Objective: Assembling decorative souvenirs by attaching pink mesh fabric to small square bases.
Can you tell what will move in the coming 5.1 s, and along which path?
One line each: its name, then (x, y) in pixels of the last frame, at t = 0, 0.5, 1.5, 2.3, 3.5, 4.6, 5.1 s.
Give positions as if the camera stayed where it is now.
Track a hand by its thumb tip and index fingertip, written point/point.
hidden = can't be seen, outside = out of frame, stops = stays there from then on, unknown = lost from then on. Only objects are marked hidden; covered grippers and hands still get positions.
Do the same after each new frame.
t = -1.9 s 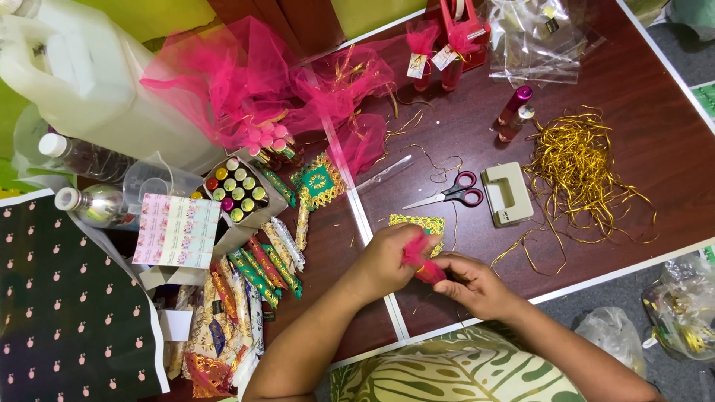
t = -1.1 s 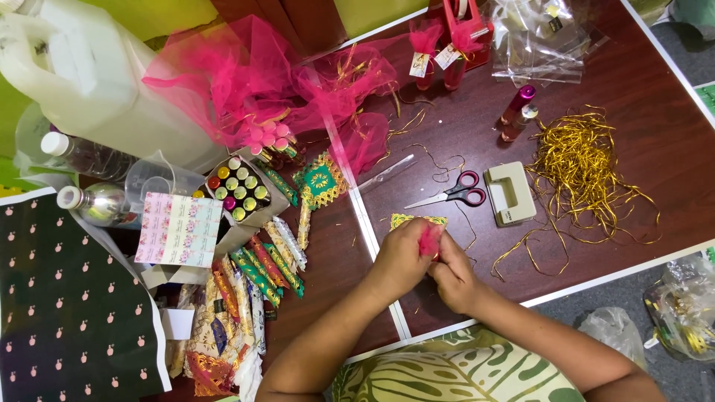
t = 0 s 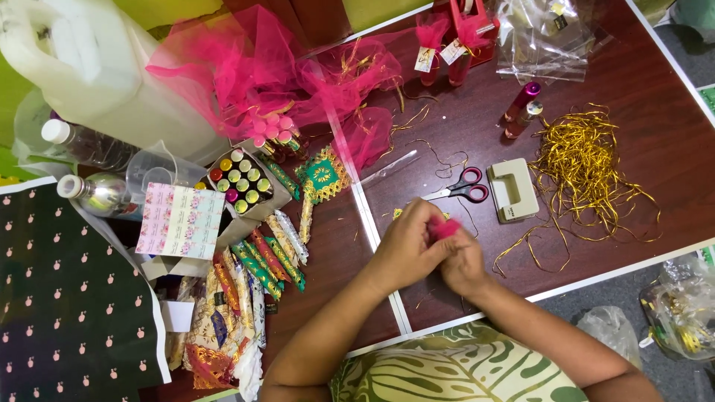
small bottle wrapped in pink mesh: (442, 231) (459, 236) (459, 232) (476, 227) (452, 231) (451, 250) (452, 253)
left hand: (463, 242)/(439, 223) (451, 265)/(455, 255) (451, 271)/(451, 263) (425, 222)/(430, 219) (444, 253)/(433, 218) (443, 257)/(438, 238) (441, 260)/(435, 253)
right hand: (459, 230)/(433, 237) (473, 216)/(443, 238) (487, 193)/(468, 225) (509, 181)/(496, 205) (440, 220)/(429, 213) (437, 243)/(437, 246) (440, 249)/(448, 253)

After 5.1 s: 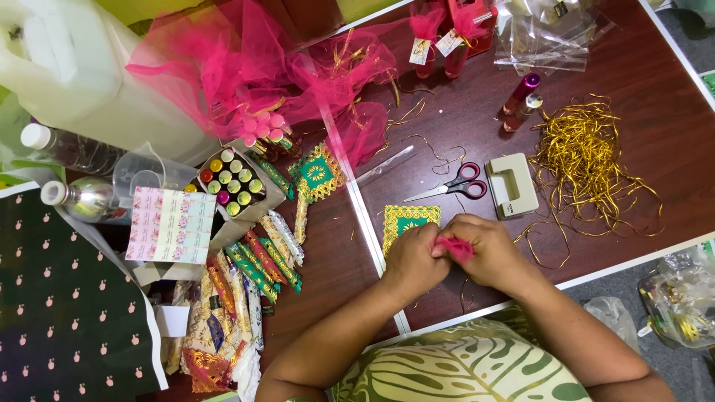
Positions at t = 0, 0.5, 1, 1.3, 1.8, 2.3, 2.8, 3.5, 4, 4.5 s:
small bottle wrapped in pink mesh: (452, 247) (453, 252) (409, 231) (414, 228) (421, 236) (416, 226) (414, 231) (395, 224) (397, 224) (401, 227)
left hand: (441, 254)/(435, 247) (445, 252)/(441, 246) (405, 207)/(435, 232) (405, 202)/(427, 207) (421, 227)/(394, 233) (413, 210)/(406, 229) (415, 223)/(396, 234) (398, 222)/(388, 230) (404, 212)/(389, 232) (405, 214)/(388, 234)
right hand: (441, 244)/(448, 248) (444, 250)/(451, 252) (425, 261)/(422, 224) (426, 255)/(417, 239) (434, 255)/(430, 237) (430, 246)/(426, 226) (424, 246)/(422, 222) (541, 174)/(532, 162) (551, 246)/(547, 243) (539, 274)/(550, 279)

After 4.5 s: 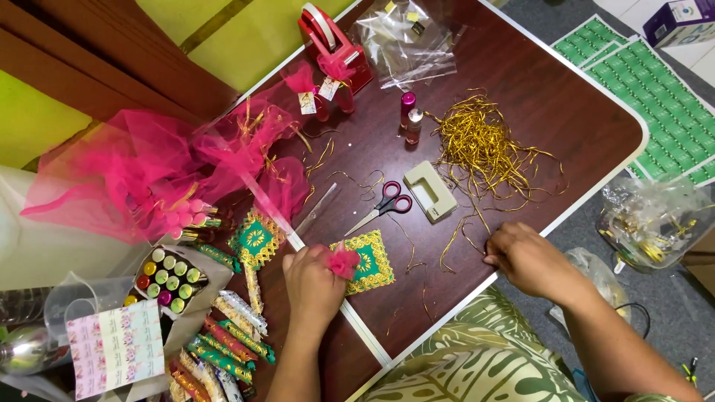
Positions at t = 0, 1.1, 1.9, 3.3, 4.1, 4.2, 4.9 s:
small bottle wrapped in pink mesh: (343, 264) (407, 315) (377, 264) (377, 284) (403, 291) (404, 287) (408, 287)
strand of gold thread: (485, 229) (417, 269) (412, 233) (527, 196) (402, 269) (405, 261) (410, 238)
left hand: (342, 251)/(335, 273) (403, 303)/(395, 341) (363, 247)/(369, 266) (373, 275)/(377, 287) (395, 278)/(395, 305) (394, 276)/(393, 305) (403, 277)/(404, 305)
right hand: (485, 260)/(496, 260) (423, 287)/(417, 283) (510, 209)/(502, 198) (536, 209)/(538, 206) (414, 275)/(410, 277) (418, 258)/(419, 261) (431, 204)/(432, 203)

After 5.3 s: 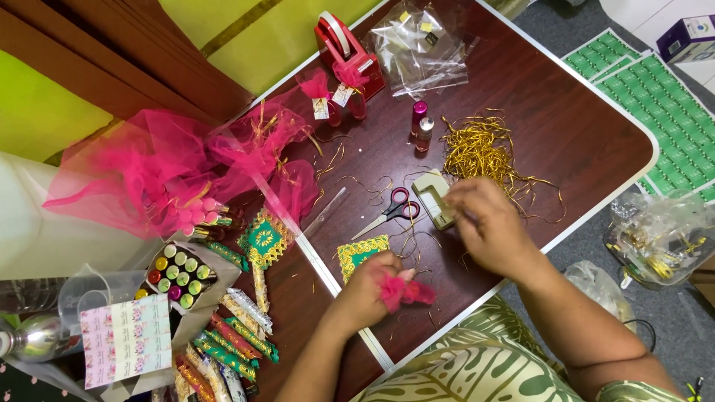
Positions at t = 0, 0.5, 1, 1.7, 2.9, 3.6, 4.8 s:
small bottle wrapped in pink mesh: (409, 291) (383, 291) (376, 295) (386, 279) (359, 275) (346, 259) (352, 259)
strand of gold thread: (418, 243) (395, 254) (389, 251) (387, 258) (397, 260) (402, 236) (411, 199)
left hand: (411, 275)/(399, 296) (386, 272)/(375, 289) (370, 274)/(356, 302) (388, 262)/(379, 287) (354, 256)/(349, 283) (344, 240)/(342, 243) (362, 244)/(349, 262)
right hand: (459, 210)/(446, 204) (417, 258)/(391, 247) (401, 242)/(396, 243) (394, 267)/(391, 266) (412, 261)/(410, 260) (418, 239)/(416, 238) (459, 166)/(463, 160)

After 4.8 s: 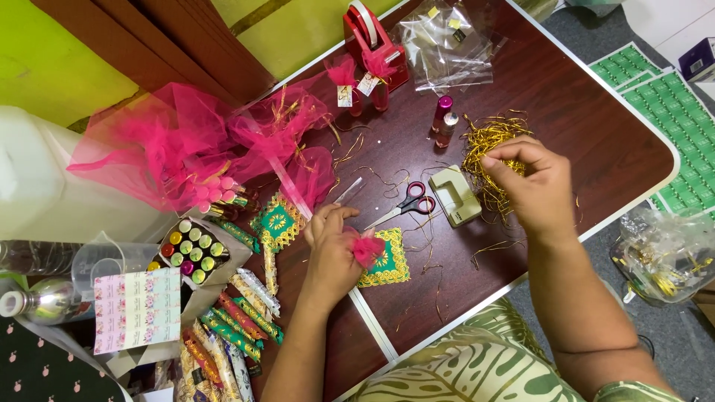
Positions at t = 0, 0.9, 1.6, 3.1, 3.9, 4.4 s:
small bottle wrapped in pink mesh: (366, 248) (377, 248) (367, 237) (377, 240) stops
strand of gold thread: (430, 192) (384, 226) (384, 238) (380, 248) (363, 236) (365, 247)
left hand: (377, 233)/(363, 251) (393, 241)/(383, 252) (380, 227)/(382, 233) (387, 257)/(376, 237) (354, 234)/(355, 237) (356, 261)/(362, 257)
right hand: (482, 162)/(487, 157) (379, 231)/(376, 229) (380, 250)/(382, 245) (377, 243)/(383, 249) stops

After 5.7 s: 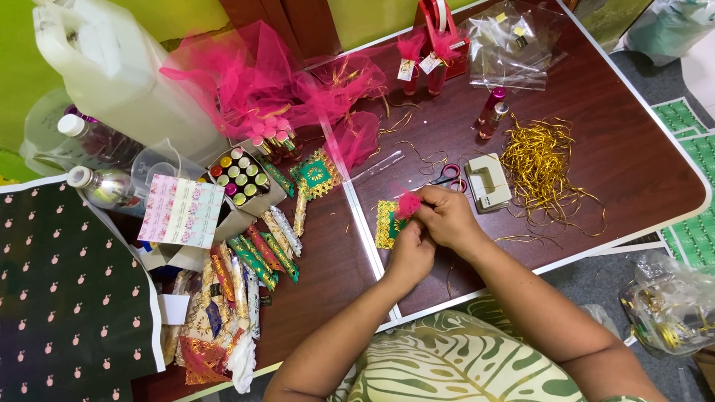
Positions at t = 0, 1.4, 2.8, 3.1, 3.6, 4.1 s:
small bottle wrapped in pink mesh: (409, 207) (408, 201) (399, 191) (398, 192) (395, 190) (400, 204)
strand of gold thread: (414, 219) (435, 203) (416, 202) (410, 205) (417, 205) (423, 209)
left hand: (433, 232)/(438, 226) (421, 226)/(445, 204) (404, 207)/(418, 195) (409, 205)/(414, 205) (411, 205)/(410, 203) (409, 203)/(408, 201)
right hand: (408, 206)/(408, 209) (427, 211)/(424, 213) (417, 206)/(415, 205) (411, 205)/(408, 201) (424, 204)/(422, 206) (437, 210)/(435, 215)

